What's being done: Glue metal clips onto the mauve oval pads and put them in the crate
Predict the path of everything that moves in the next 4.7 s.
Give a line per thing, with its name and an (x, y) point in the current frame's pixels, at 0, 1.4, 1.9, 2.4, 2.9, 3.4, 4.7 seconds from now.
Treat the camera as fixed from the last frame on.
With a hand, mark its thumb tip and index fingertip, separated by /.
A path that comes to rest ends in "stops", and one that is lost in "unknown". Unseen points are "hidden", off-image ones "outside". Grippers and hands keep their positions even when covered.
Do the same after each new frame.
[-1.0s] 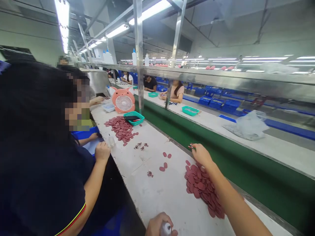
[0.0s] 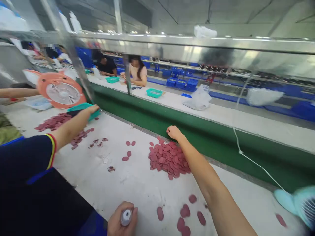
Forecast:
translucent glue bottle: (127, 217) outside outside outside hidden hidden hidden
red lighter: hidden (132, 178) (136, 186) hidden hidden hidden hidden
left hand: (136, 207)/(133, 210) outside outside unknown
right hand: (164, 133)/(165, 130) (137, 182)/(137, 174) (139, 190)/(140, 184) unknown

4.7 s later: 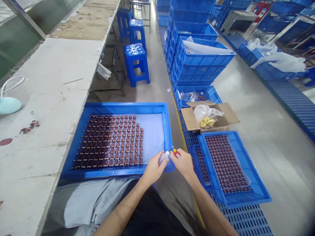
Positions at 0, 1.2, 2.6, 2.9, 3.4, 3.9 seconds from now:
translucent glue bottle: (163, 157) (164, 158) (174, 151) stops
red lighter: (176, 153) (176, 153) (165, 177) (165, 175) (173, 170) (171, 170)
left hand: (167, 160)/(167, 153) (168, 160)/(167, 153) (176, 154)/(174, 148) (175, 155)/(174, 149) (174, 155)/(173, 149) (174, 157)/(172, 152)
right hand: (171, 152)/(175, 157) (171, 152)/(175, 156) (161, 179)/(168, 186) (161, 177)/(168, 184) (166, 175)/(178, 183) (156, 177)/(169, 185)

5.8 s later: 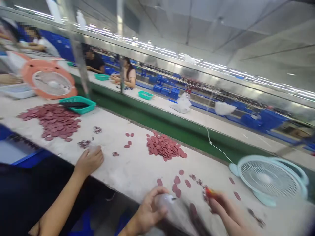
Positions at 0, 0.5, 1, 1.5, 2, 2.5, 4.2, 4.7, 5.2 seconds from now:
translucent glue bottle: (166, 203) (134, 168) (136, 169) (187, 202) outside outside hidden outside outside
red lighter: (211, 193) (136, 125) (111, 113) (111, 113) (111, 113) (111, 113) hidden hidden hidden
mauve oval pad: hidden hidden hidden (201, 196) hidden hidden (205, 210) stops
left hand: (166, 206)/(168, 194) (125, 156)/(122, 149) (135, 164)/(133, 160) (189, 209)/(186, 195) (199, 207)/(201, 205) (195, 200)/(198, 193) (202, 216)/(206, 215) stops
right hand: (211, 195)/(207, 195) (132, 118)/(132, 119) (144, 116)/(144, 117) (191, 206)/(182, 193) outside outside/(234, 234) unknown

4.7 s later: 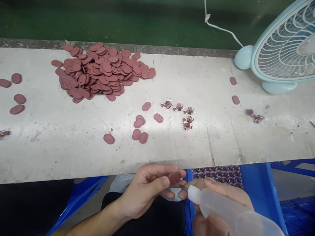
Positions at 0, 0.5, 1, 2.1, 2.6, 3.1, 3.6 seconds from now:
translucent glue bottle: (229, 214) (226, 213) (235, 131) stops
mauve oval pad: (174, 178) (174, 176) (166, 177) (137, 178) (152, 183) (171, 186) (176, 181)
metal clip: (189, 111) (189, 111) (189, 111) (193, 147) (203, 163) (201, 189) (181, 185)
left hand: (172, 177)/(180, 170) (171, 176)/(178, 169) (162, 172)/(169, 164) (140, 172)/(148, 163) (152, 177)/(159, 169) (168, 186)/(172, 175) (171, 187)/(169, 173)
right hand: (213, 212)/(215, 187) (203, 216)/(207, 189) (254, 135)/(241, 125) (198, 156)/(193, 145) (195, 163)/(198, 162) (200, 191)/(202, 187) (183, 193)/(187, 187)

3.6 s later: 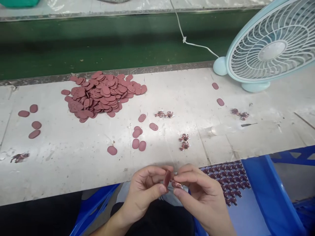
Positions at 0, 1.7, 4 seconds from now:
metal clip: (177, 184) (173, 175) hidden
left hand: (167, 186)/(164, 174) (166, 185)/(165, 183) unknown
right hand: (176, 189)/(176, 182) (174, 179)/(171, 175) (268, 186)/(248, 180)

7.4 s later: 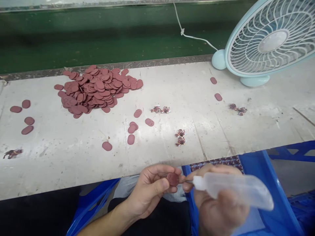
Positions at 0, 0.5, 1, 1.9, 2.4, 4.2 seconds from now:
mauve oval pad: (173, 179) (162, 173) (158, 169) (165, 174) (163, 175) hidden
metal clip: (180, 141) (180, 141) (184, 148) (173, 172) (170, 171) (250, 189)
left hand: (170, 180)/(172, 170) (159, 175)/(161, 166) (156, 173)/(156, 162) (163, 180)/(163, 178) (161, 178)/(161, 178) unknown

